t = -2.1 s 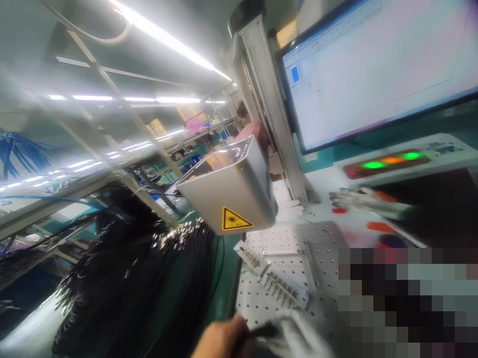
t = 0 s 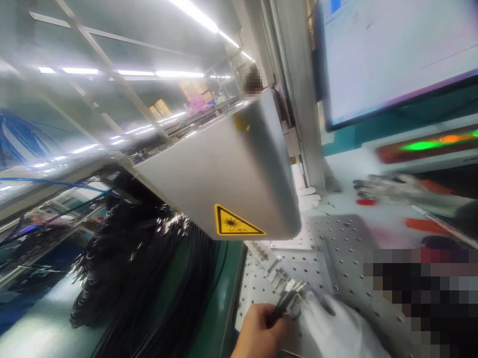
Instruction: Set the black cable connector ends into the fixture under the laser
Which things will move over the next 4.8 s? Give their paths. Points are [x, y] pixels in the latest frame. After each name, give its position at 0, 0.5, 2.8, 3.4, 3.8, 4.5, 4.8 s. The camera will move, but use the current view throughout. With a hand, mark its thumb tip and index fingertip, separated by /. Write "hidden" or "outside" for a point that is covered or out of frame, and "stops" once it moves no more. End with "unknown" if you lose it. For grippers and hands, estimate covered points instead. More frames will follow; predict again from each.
bunch of black cables with metal connectors: [282, 306] [284, 306] [272, 286] [278, 296] [279, 296] [276, 294] [274, 299]
left hand: [293, 321]/[282, 334] [291, 324]/[283, 334] [273, 299]/[265, 302] [276, 305]/[268, 319] [277, 306]/[271, 317] [276, 306]/[270, 313] [267, 299]/[262, 302]

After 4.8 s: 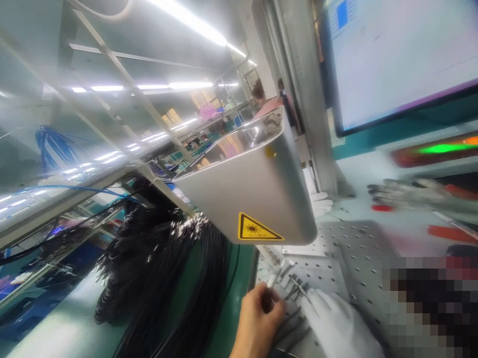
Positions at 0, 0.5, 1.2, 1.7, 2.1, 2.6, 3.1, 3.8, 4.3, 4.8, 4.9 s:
left hand: [281, 303]/[276, 306] [275, 316]/[271, 326] [281, 316]/[281, 319] [271, 294]/[266, 304] [267, 299]/[274, 303] [272, 307]/[278, 318] [275, 302]/[273, 316] [280, 298]/[276, 307] [282, 298]/[277, 306] [288, 300]/[280, 306] [288, 301]/[280, 306]
right hand: [326, 311]/[305, 300] [330, 311]/[306, 301] [314, 305]/[300, 299] [311, 296]/[299, 297] [315, 301]/[299, 298] [312, 295]/[298, 296] [308, 296]/[298, 291] [321, 301]/[302, 290] [320, 296]/[300, 288] stops

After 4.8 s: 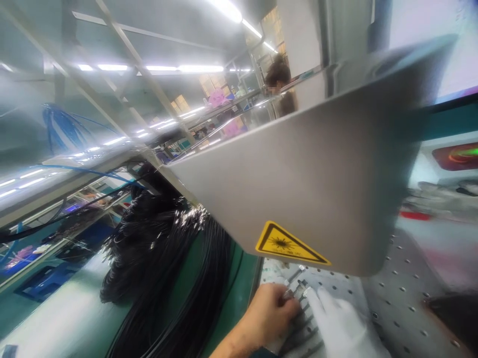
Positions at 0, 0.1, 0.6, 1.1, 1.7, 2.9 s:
bunch of black cables with metal connectors: [300, 303] [300, 303] [301, 303] [302, 304] [302, 306] [302, 321]
left hand: [296, 307]/[287, 313] [297, 308]/[287, 313] [296, 308]/[286, 312] [297, 306]/[290, 316] [299, 300]/[292, 313] [282, 302]/[280, 313]
right hand: [332, 305]/[309, 293] [330, 304]/[309, 293] [328, 308]/[308, 295] [330, 306]/[308, 294] [314, 303]/[308, 296] [352, 301]/[339, 296]

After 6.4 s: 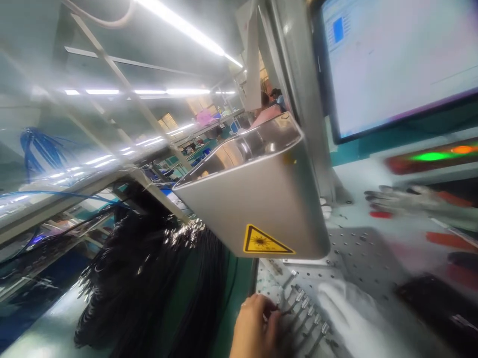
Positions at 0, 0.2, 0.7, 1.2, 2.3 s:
bunch of black cables with metal connectors: [297, 320] [290, 317] [292, 311] [294, 313] [294, 318]
left hand: [268, 313]/[272, 316] [268, 310]/[271, 316] [277, 299]/[286, 304] [275, 303]/[283, 305] [280, 307]/[282, 317]
right hand: [320, 294]/[319, 298] [314, 317]/[300, 298] [323, 314]/[303, 300] [320, 313]/[304, 301] [301, 287]/[299, 291]

